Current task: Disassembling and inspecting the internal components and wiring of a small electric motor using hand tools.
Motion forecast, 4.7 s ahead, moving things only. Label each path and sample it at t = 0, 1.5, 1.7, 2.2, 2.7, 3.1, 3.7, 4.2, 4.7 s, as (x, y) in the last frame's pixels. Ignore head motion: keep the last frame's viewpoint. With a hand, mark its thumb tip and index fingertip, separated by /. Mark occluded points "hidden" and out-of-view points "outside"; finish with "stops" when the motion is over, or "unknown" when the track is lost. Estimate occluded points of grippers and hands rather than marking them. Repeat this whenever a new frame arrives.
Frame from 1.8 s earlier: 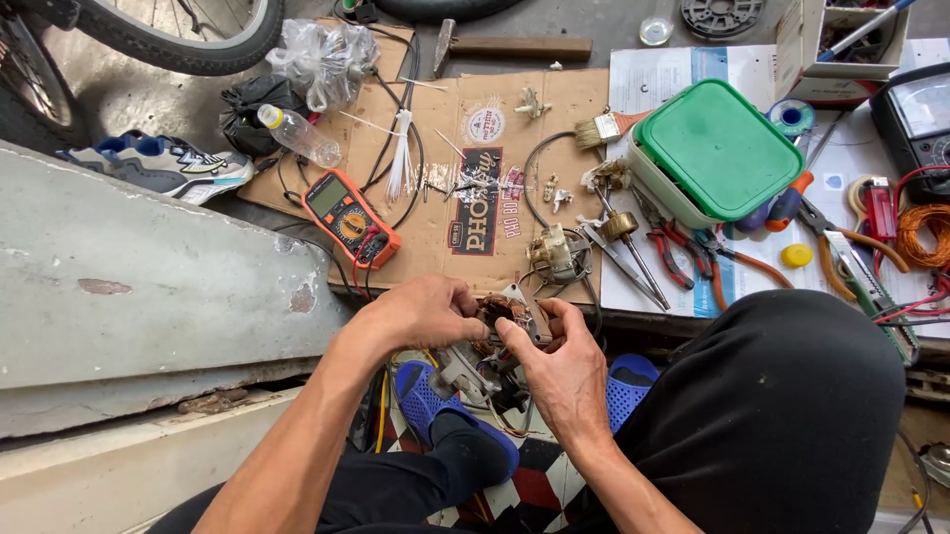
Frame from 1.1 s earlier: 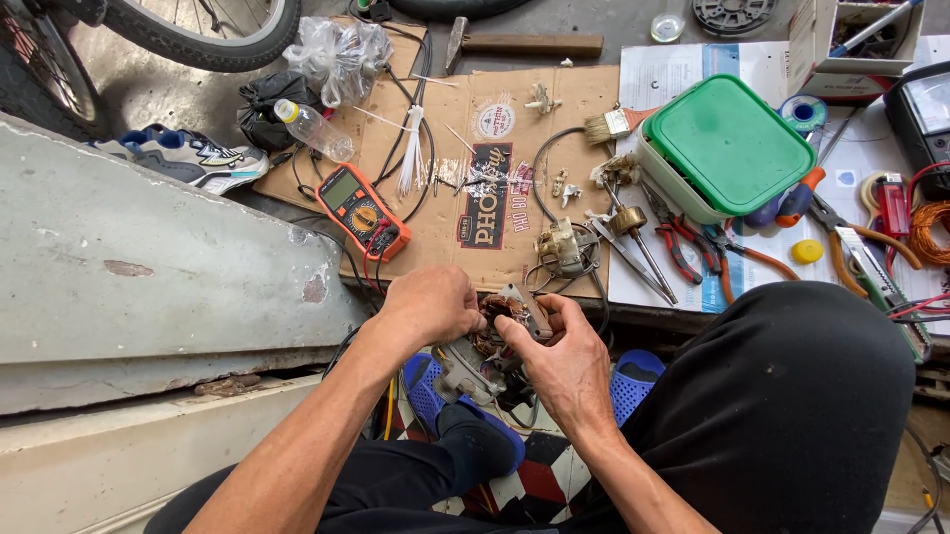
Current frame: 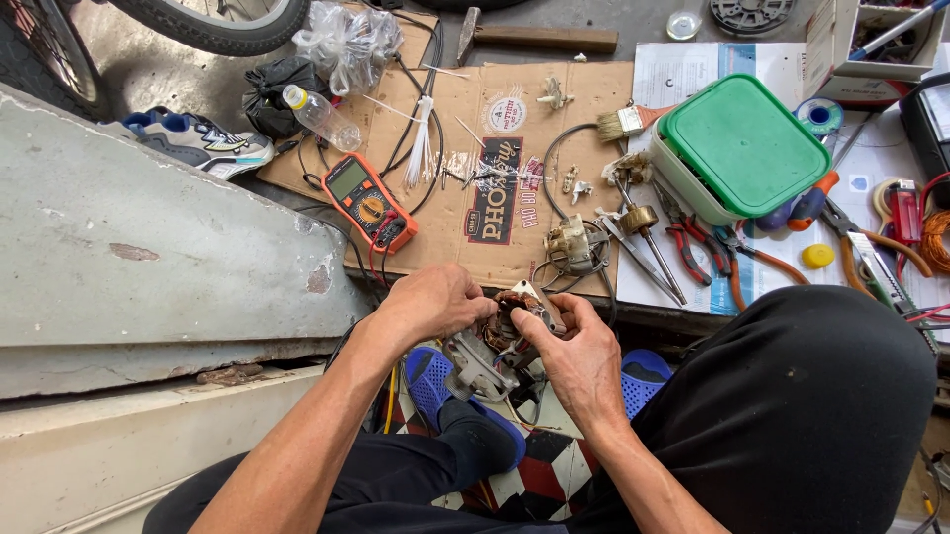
fan motor with copper windings and black neck: (512, 326) (504, 331) (503, 331) (505, 332) (506, 332) (506, 333) (499, 358) (496, 365) (491, 373)
left hand: (486, 311)/(481, 327) (483, 296)/(493, 290) (485, 303)/(494, 291) (482, 297)/(480, 292) (440, 302)/(441, 248) (497, 409)/(439, 315) (526, 417)/(470, 326) (523, 416)/(469, 329) (520, 423)/(468, 334)
right hand: (510, 315)/(547, 301) (506, 317)/(544, 299) (505, 318)/(544, 300) (505, 318)/(544, 301) (510, 318)/(548, 301) (506, 333)/(544, 303) (501, 375)/(533, 317) (529, 330)/(523, 320) (511, 334)/(484, 328)

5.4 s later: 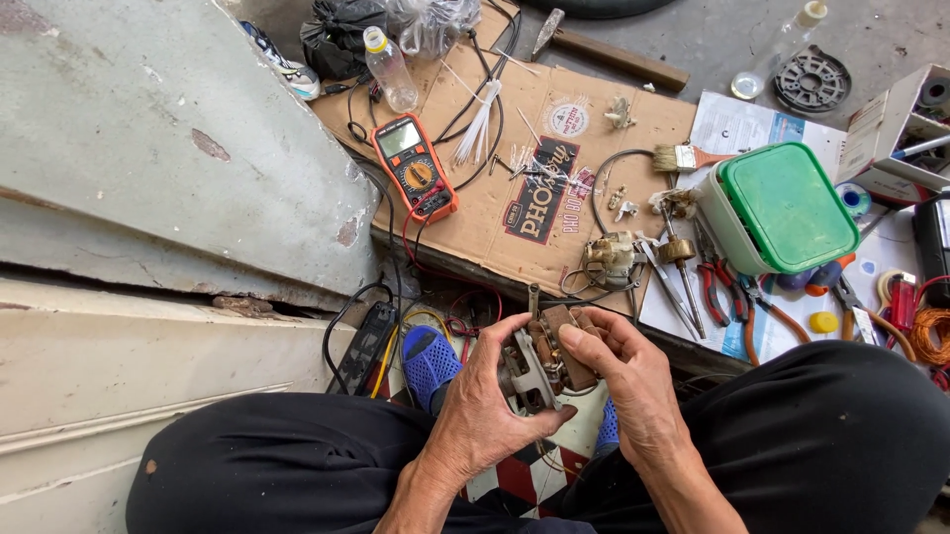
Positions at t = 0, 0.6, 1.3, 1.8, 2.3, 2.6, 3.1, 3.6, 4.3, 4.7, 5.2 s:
fan motor with copper windings and black neck: (545, 359) (539, 363) (531, 365) (534, 365) (532, 361) (537, 356) (558, 343) (634, 300) (646, 304) stops
left hand: (566, 415)/(527, 317) (557, 413)/(517, 315) (559, 414)/(523, 316) (557, 418)/(533, 314) (557, 414)/(527, 310) (574, 408)/(513, 297) (589, 411)/(517, 283) (557, 354)/(555, 329) (607, 342)/(609, 324) (599, 349)/(601, 339) (500, 323)/(499, 299)
right hand: (567, 331)/(575, 308) (562, 341)/(568, 311) (547, 349)/(552, 320) (549, 355)/(556, 318) (543, 354)/(553, 312) (558, 337)/(565, 307) (557, 317)/(585, 286) (687, 281)/(662, 276) (697, 285)/(650, 288) (686, 284)/(643, 286) (695, 285)/(646, 280)

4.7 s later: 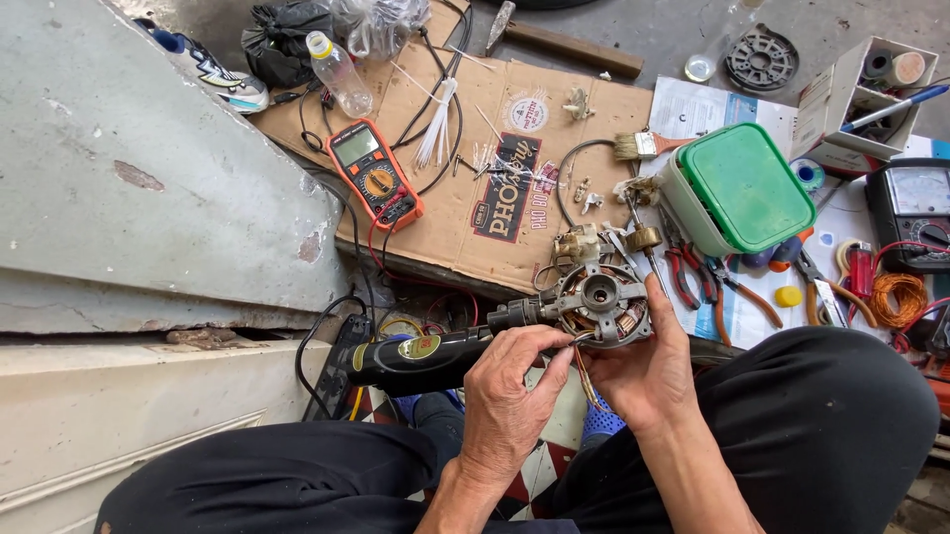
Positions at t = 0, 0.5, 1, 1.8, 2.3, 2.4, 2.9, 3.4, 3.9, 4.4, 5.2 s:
fan motor with copper windings and black neck: (601, 301) (607, 301) (600, 303) (594, 307) (587, 311) (587, 311) (601, 316) (609, 325) (608, 317) (597, 312) (589, 321)
left hand: (569, 350)/(569, 341) (466, 333)/(465, 309) (516, 361)/(484, 295) (505, 334)/(496, 307) (496, 326)/(486, 310) (497, 327)/(487, 311) (524, 361)/(504, 331) (537, 394)/(516, 351) (532, 379)/(509, 338) (517, 353)/(508, 321) (501, 344)/(505, 303)
right hand: (649, 277)/(609, 281) (657, 277)/(612, 274) (650, 278)/(604, 272) (643, 274)/(594, 291) (634, 278)/(587, 298) (635, 278)/(587, 298) (652, 279)/(599, 274) (657, 285)/(608, 283) (652, 281)/(600, 279) (640, 280)/(595, 287) (624, 297)/(579, 305)

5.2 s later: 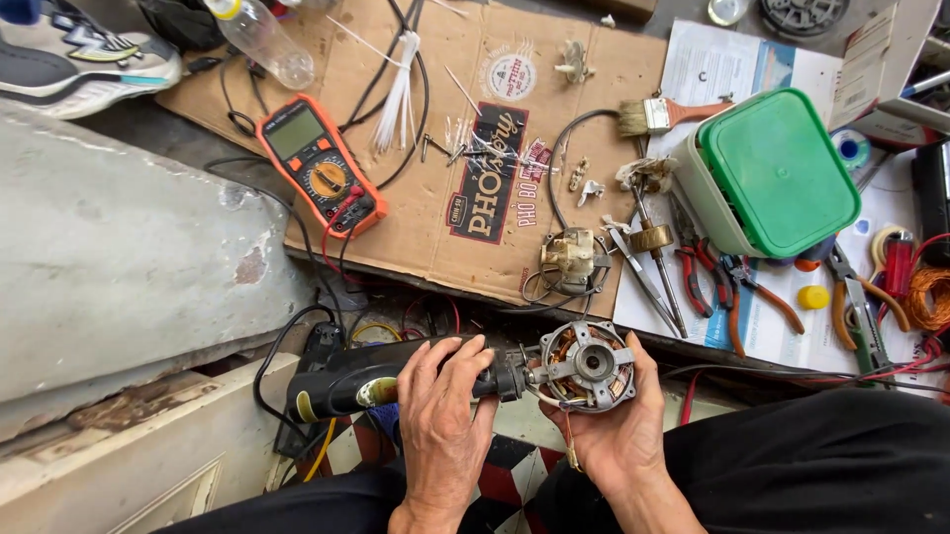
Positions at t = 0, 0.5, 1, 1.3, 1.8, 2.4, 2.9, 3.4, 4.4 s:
fan motor with copper windings and black neck: (589, 366) (575, 357) (569, 353) (561, 359) (530, 397) (633, 438) (552, 430) (505, 437) (479, 416)
left hand: (485, 392)/(488, 355) (479, 383)/(489, 345) (486, 383)/(481, 329) (529, 450)/(492, 415) (530, 452)/(493, 363) (623, 526)/(617, 410) (528, 474)/(539, 382) (471, 471)/(514, 416) (438, 408)/(475, 388)
right hand: (632, 336)/(577, 337) (624, 330)/(583, 329) (615, 329)/(568, 323) (612, 339)/(564, 332) (592, 388)/(528, 364) (706, 466)/(646, 392) (621, 456)/(544, 411) (542, 460)/(501, 414) (607, 321)/(612, 290)

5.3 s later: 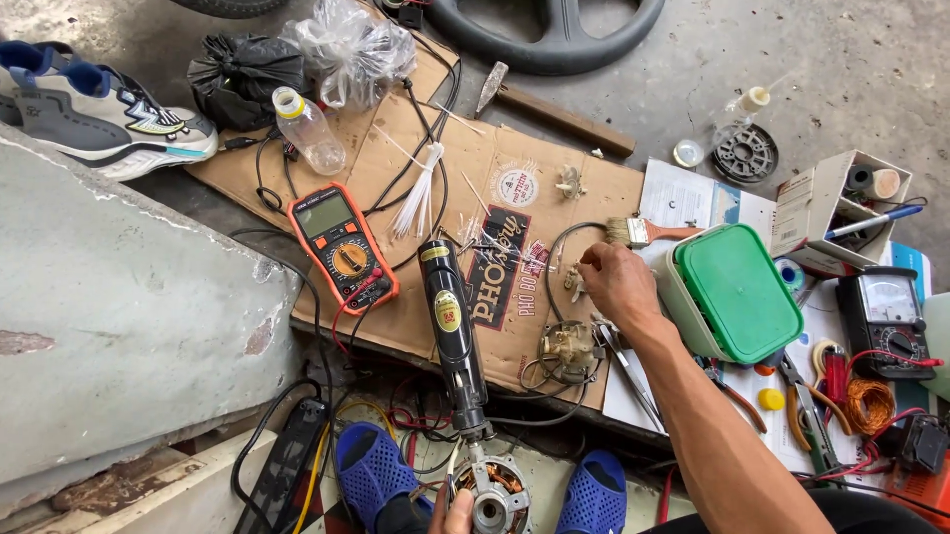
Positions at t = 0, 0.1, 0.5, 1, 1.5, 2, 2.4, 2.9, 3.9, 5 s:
fan motor with copper windings and black neck: (490, 498) (488, 495) (489, 485) (499, 491) (500, 483) (511, 496) stops
metal tweezers: (631, 378) (631, 378) (631, 378) (646, 351) (655, 302) (621, 295) (636, 303) outside (613, 533) outside
small white cotton wad: hidden hidden hidden hidden (580, 285) (580, 285) (580, 291) (540, 501) (518, 512) (519, 516)
left hand: (462, 492)/(448, 485) (492, 513)/(472, 482) (457, 479)/(451, 469) (470, 483)/(480, 466) (483, 492)/(472, 468) (486, 491)/(468, 475) (476, 478)/(477, 460) (485, 491)/(492, 471) (489, 498)/(478, 459) (491, 487)/(492, 474)
right hand: (582, 265)/(584, 267) (591, 262)/(590, 259) (655, 357)/(645, 329) (650, 388)/(658, 397) (631, 291)/(629, 295) (597, 286)/(599, 286) (610, 294)/(614, 294) outside (572, 523)/(576, 516) outside

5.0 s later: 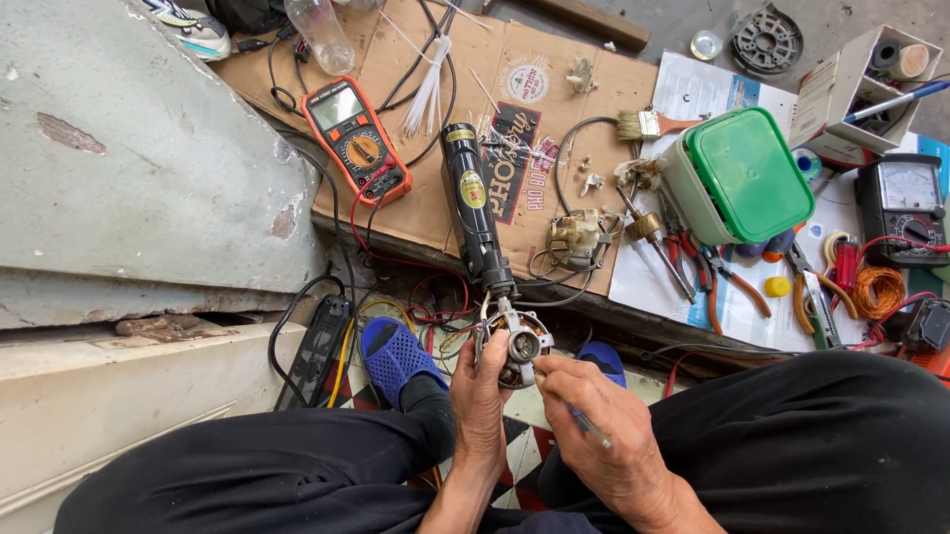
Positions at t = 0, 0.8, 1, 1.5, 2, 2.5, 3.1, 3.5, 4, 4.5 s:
metal tweezers: (573, 409) (600, 348) (609, 345) (621, 359) (598, 361) (597, 352) (591, 381) (599, 354) (600, 382) (616, 381)
right hand: (543, 388)/(548, 386) (556, 344)/(566, 344) (567, 343)/(576, 340) (585, 363)/(581, 343) (557, 374)/(552, 364) (559, 367)/(553, 349) (551, 379)/(550, 368) (558, 356)/(559, 353) (560, 371)/(562, 365) (576, 377)/(580, 366)

